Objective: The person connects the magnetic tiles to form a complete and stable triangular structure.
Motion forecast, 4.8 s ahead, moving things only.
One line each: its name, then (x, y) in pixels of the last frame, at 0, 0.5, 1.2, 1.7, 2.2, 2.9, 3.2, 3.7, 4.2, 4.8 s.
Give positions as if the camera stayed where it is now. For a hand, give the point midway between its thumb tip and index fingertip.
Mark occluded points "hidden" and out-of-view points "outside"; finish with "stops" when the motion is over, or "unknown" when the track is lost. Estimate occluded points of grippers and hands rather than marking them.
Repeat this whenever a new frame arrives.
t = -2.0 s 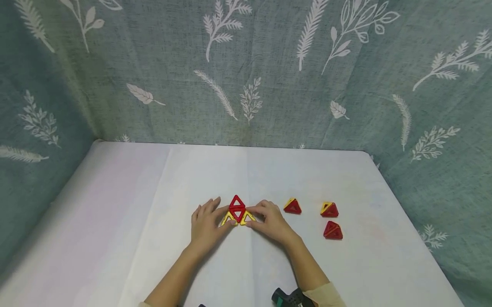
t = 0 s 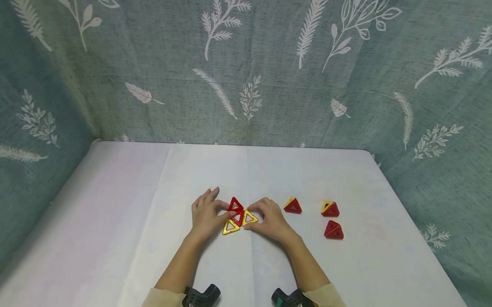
left hand: (226, 210) (224, 211) (225, 211) (228, 212) (230, 213) (232, 209) (233, 210) (233, 218) stops
right hand: (240, 217) (243, 217) (243, 217) (242, 215) (241, 215) (241, 214) (241, 214) (244, 220) (250, 221) (246, 215)

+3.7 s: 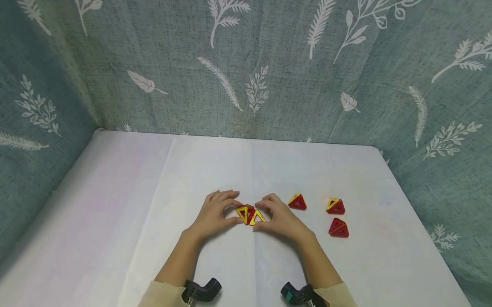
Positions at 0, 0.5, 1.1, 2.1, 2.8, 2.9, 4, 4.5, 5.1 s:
red and yellow magnetic tile assembly: (249, 216) (248, 214) (248, 213) (249, 213) (248, 213) (248, 213) (261, 219) (278, 224) (294, 227)
left hand: (236, 213) (234, 214) (233, 214) (236, 212) (238, 210) (237, 211) (250, 222) (267, 226) (283, 227)
right hand: (247, 215) (253, 216) (250, 210) (244, 212) (244, 213) (244, 213) (256, 219) (270, 224) (286, 227)

